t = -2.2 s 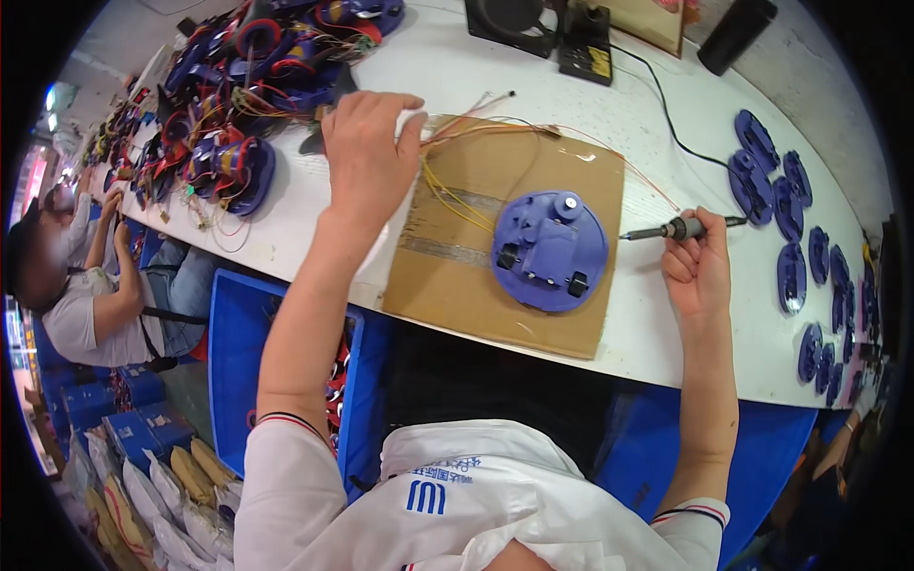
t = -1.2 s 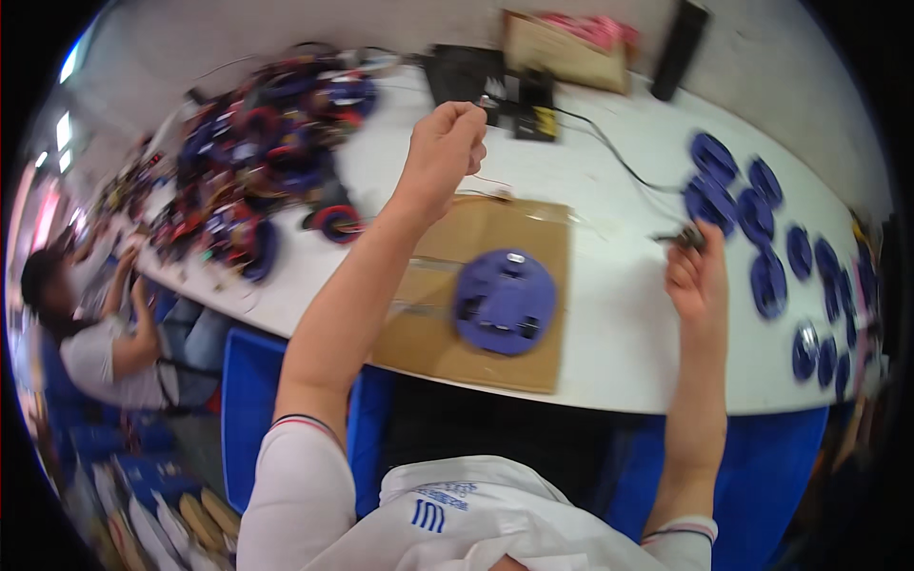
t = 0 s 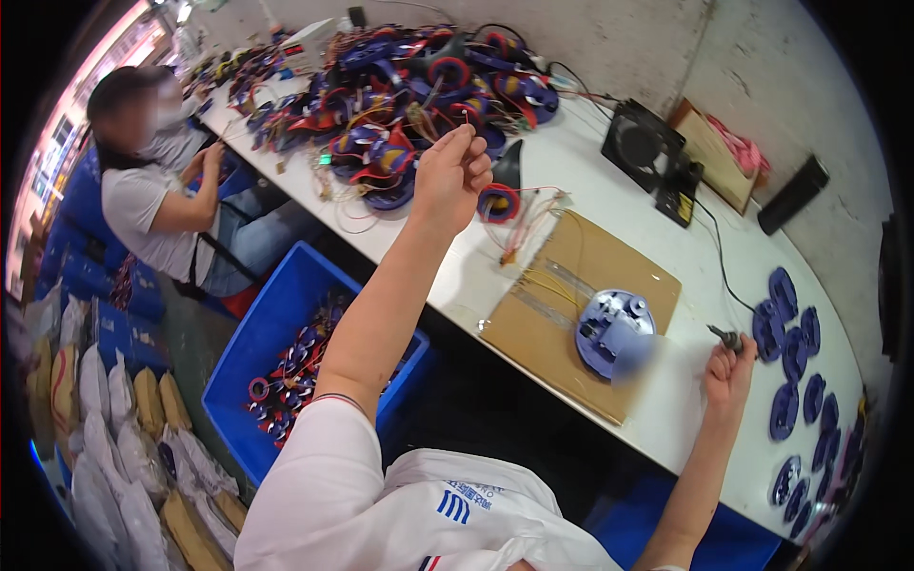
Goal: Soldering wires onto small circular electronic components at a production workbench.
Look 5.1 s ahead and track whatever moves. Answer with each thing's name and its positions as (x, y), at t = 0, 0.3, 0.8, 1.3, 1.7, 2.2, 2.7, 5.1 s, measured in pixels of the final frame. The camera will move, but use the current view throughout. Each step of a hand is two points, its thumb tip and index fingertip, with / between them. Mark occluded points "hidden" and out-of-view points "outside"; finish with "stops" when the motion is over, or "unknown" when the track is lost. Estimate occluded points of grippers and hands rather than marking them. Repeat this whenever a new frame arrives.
left hand: (466, 131)/(471, 133) (551, 168)/(556, 171) (650, 264)/(648, 260) (662, 310)/(661, 306) (662, 318)/(663, 313) (684, 304)/(682, 304) (702, 315)/(706, 312) (665, 325)/(666, 321)

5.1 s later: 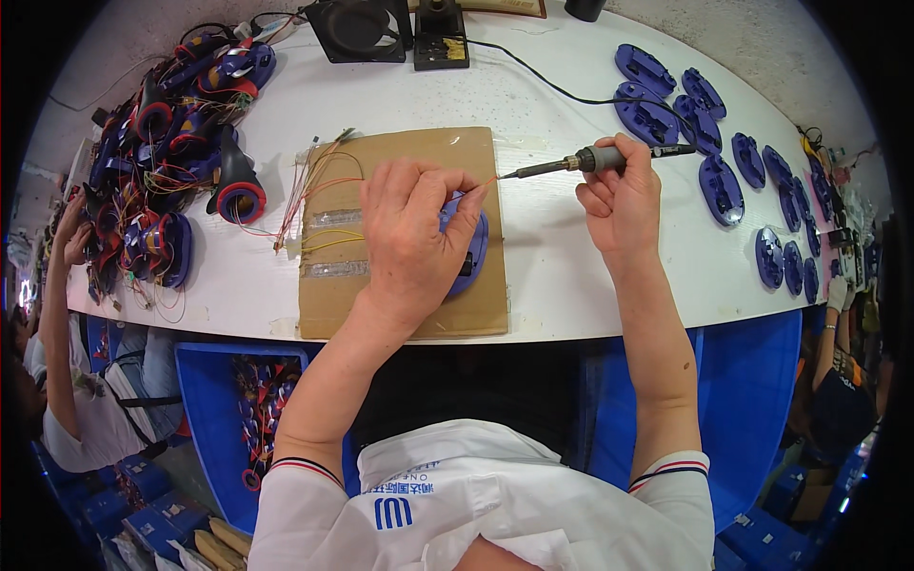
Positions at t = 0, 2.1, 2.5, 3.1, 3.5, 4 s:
round purple wheeled base: (451, 243) (451, 243) (451, 243) (451, 243) (432, 238) (450, 202)
left hand: (476, 194)/(469, 191) (464, 197)/(457, 196) (460, 196)/(452, 197) (385, 193)/(377, 188) (435, 271)/(381, 188) (455, 266)/(410, 154)

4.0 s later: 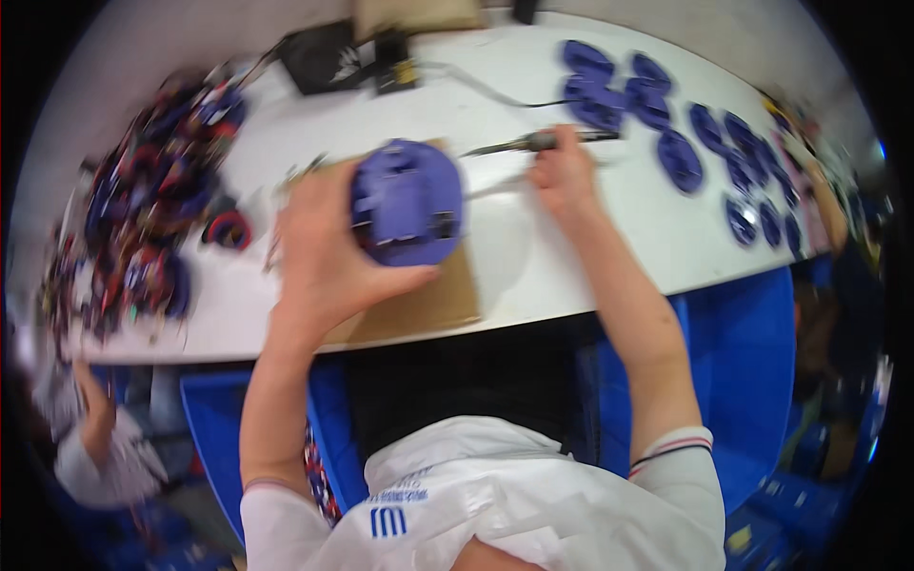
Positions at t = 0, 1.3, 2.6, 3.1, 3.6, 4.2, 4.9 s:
soldering iron with gray grip: (543, 140) hidden hidden (484, 119) (521, 106) (545, 121) (561, 111)
round purple wheeled base: (406, 204) (817, 214) hidden hidden hidden hidden hidden
black and red toy part with wire harness: (226, 221) (717, 276) hidden hidden hidden hidden hidden
round purple wheeled base: (594, 103) (594, 103) (594, 103) (707, 110) (388, 249) stops
left hand: (421, 262)/(368, 170) (802, 238)/(796, 192) (633, 116)/(581, 80) (682, 159)/(674, 81) (396, 298)/(357, 211) (260, 323)/(254, 314) (280, 402)/(270, 405)
right hand: (554, 127)/(544, 135) (493, 124)/(507, 113) (469, 109)/(467, 117) (473, 150)/(478, 118) (530, 94)/(529, 107) (550, 114)/(549, 124) (562, 107)/(564, 114)

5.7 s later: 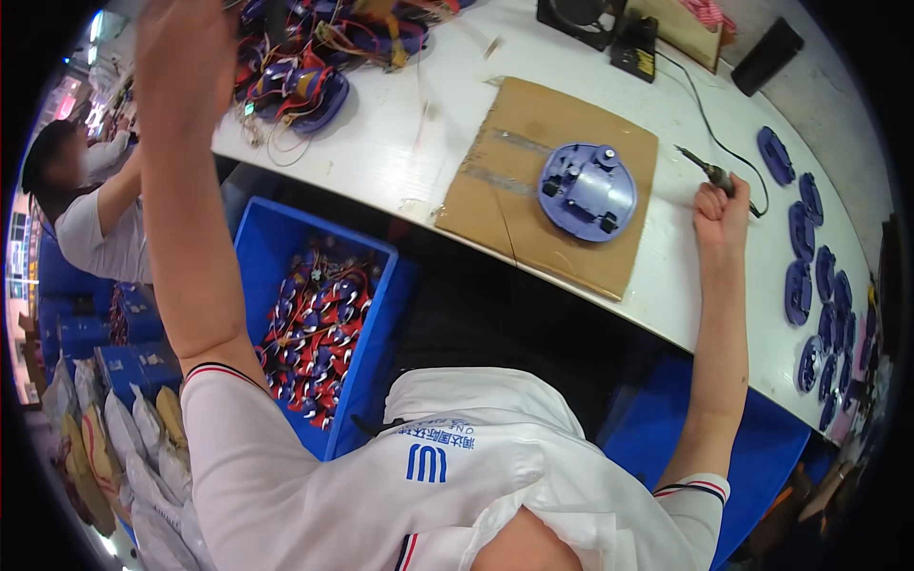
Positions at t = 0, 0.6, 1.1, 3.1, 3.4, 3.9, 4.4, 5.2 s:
soldering iron with gray grip: (720, 178) (722, 175) (706, 184) hidden hidden (679, 193) (699, 189) (697, 190)
purple, red and yellow toy part with wire harness: (214, 36) (354, 120) stops
left hand: outside (439, 114)/(460, 78) (528, 161)/(536, 153) unknown

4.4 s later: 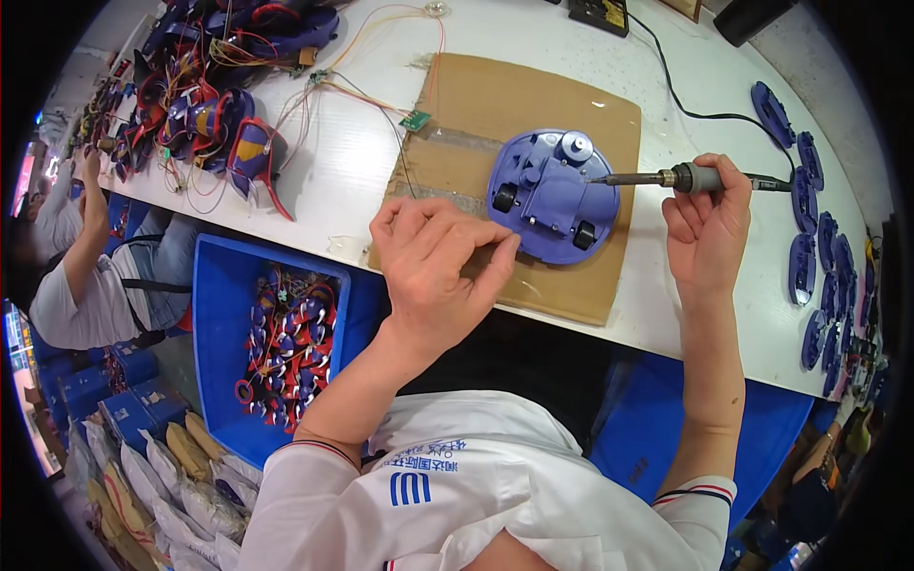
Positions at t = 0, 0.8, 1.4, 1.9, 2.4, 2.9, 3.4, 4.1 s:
left hand: (498, 240)/(499, 242) (438, 99)/(452, 90) (552, 186)/(556, 186) (554, 186)/(557, 192) (553, 183)/(558, 192) (554, 185)/(559, 193) (555, 186)/(558, 193) (559, 194)/(551, 152)

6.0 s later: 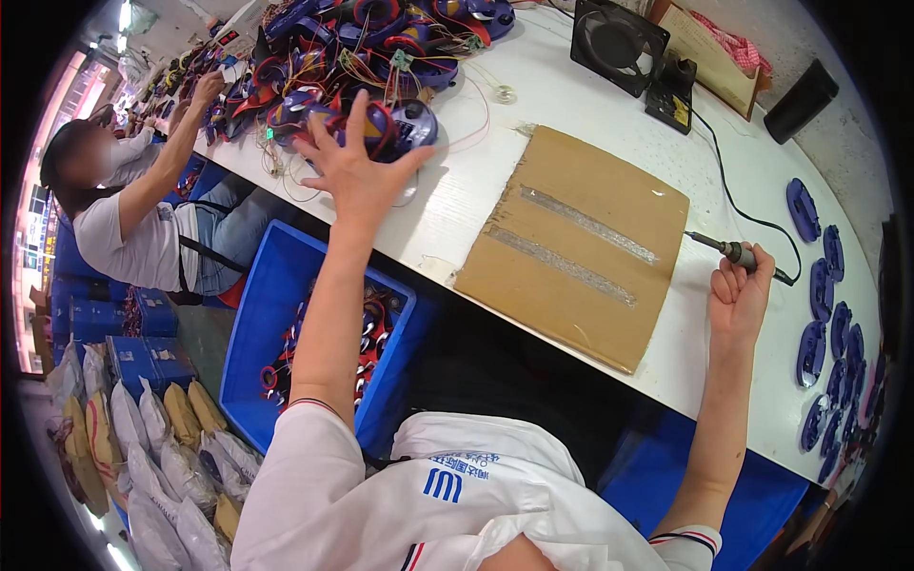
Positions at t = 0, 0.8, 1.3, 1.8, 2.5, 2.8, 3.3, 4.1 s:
soldering iron with gray grip: hidden (783, 171) (820, 184) (759, 246) (762, 249) (760, 250) (753, 253) (755, 256)
round purple wheeled base: (811, 353) (811, 353) (792, 358) (610, 272) stops
purple, red and yellow toy part with wire harness: hidden hidden hidden hidden (368, 314) (314, 289) (224, 111) (421, 147)
left hand: (426, 153)/(376, 99) (738, 322)/(766, 279) (773, 381)/(804, 318) (586, 322)/(608, 221) (377, 318)/(357, 308) (331, 310)/(309, 295) (226, 129)/(221, 56) (557, 175)/(581, 161)

